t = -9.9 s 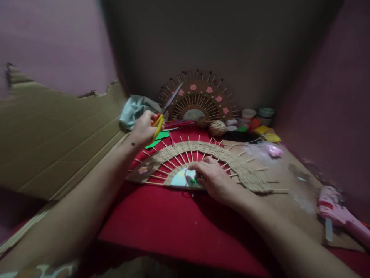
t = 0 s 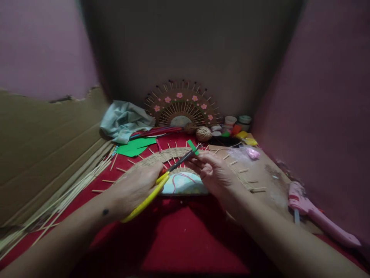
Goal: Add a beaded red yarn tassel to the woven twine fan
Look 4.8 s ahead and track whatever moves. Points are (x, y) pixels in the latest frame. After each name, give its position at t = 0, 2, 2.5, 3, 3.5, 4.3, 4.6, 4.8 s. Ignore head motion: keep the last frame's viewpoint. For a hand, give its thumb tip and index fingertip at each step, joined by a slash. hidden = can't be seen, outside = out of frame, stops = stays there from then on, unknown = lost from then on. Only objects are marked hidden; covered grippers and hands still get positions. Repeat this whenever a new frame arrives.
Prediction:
small green paper strip: (194, 148) (189, 170) (201, 175) (193, 180) (189, 184) (192, 189) (193, 194) (197, 186)
right hand: (198, 156)/(202, 155) (189, 171)/(194, 170) (202, 176)/(203, 176) (201, 179)/(202, 177) (196, 203)/(195, 204) (197, 189)/(197, 193) (194, 193)/(202, 200) (197, 182)/(203, 190)

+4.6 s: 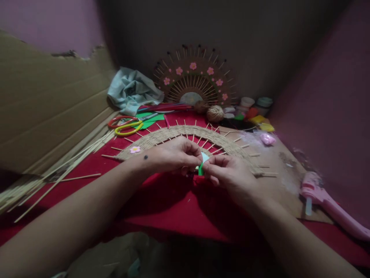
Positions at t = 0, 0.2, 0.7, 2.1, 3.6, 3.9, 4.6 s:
scissors with yellow and red handles: (134, 124) (134, 124) (134, 124) (134, 124) hidden (194, 154) (198, 154)
small green paper strip: (201, 168) (205, 161) (208, 155) (208, 154) (231, 133) (239, 132) (236, 134)
left hand: (204, 165)/(201, 169) (209, 155)/(201, 165) (209, 159)/(204, 161) (207, 158)/(203, 160) unknown
right hand: (201, 167)/(209, 174) (206, 157)/(211, 165) (207, 155)/(213, 159) (209, 156)/(212, 157) (227, 138)/(232, 140) (235, 138)/(241, 138) (231, 145)/(238, 143)

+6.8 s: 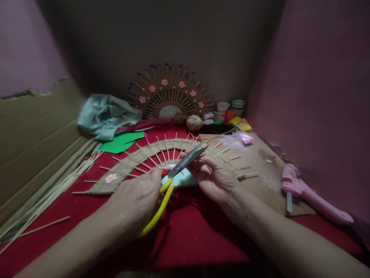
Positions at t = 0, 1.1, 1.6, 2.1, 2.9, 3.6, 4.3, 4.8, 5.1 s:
scissors with yellow and red handles: (169, 177) hidden hidden (162, 179) (165, 177) (165, 177) (133, 142) (112, 141) (111, 144)
small green paper strip: (202, 150) (197, 154) (194, 154) (199, 151) (200, 151) (199, 152) (194, 156) (190, 158) (188, 161)
right hand: (197, 161)/(203, 156) (195, 159)/(197, 158) (192, 158)/(197, 158) (195, 159)/(202, 157) (196, 161)/(202, 158) (194, 162)/(201, 160) (193, 160)/(197, 159) (189, 161)/(193, 164) (187, 164)/(191, 165)

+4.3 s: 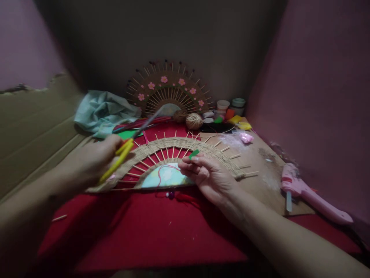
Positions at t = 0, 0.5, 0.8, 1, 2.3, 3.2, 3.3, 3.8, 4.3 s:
scissors with yellow and red handles: (131, 141) (110, 139) (109, 142) (102, 147) stops
small green paper strip: (194, 154) (190, 157) (187, 159) (181, 167) (179, 177) (180, 183) (179, 184) (179, 187) (178, 188)
left hand: (128, 150)/(124, 154) (111, 145)/(98, 145) (115, 142)/(102, 146) (166, 158)/(168, 156) (183, 178)/(180, 179) (182, 186)/(185, 186) (181, 187)/(186, 187) (180, 187)/(180, 187) (182, 189)/(179, 191)
right hand: (192, 159)/(196, 158) (188, 160)/(192, 162) (186, 163)/(191, 163) (178, 172)/(185, 174) (188, 193)/(184, 195) (179, 202)/(185, 186) (178, 201)/(186, 192) (183, 195)/(183, 201) (182, 193)/(179, 199)

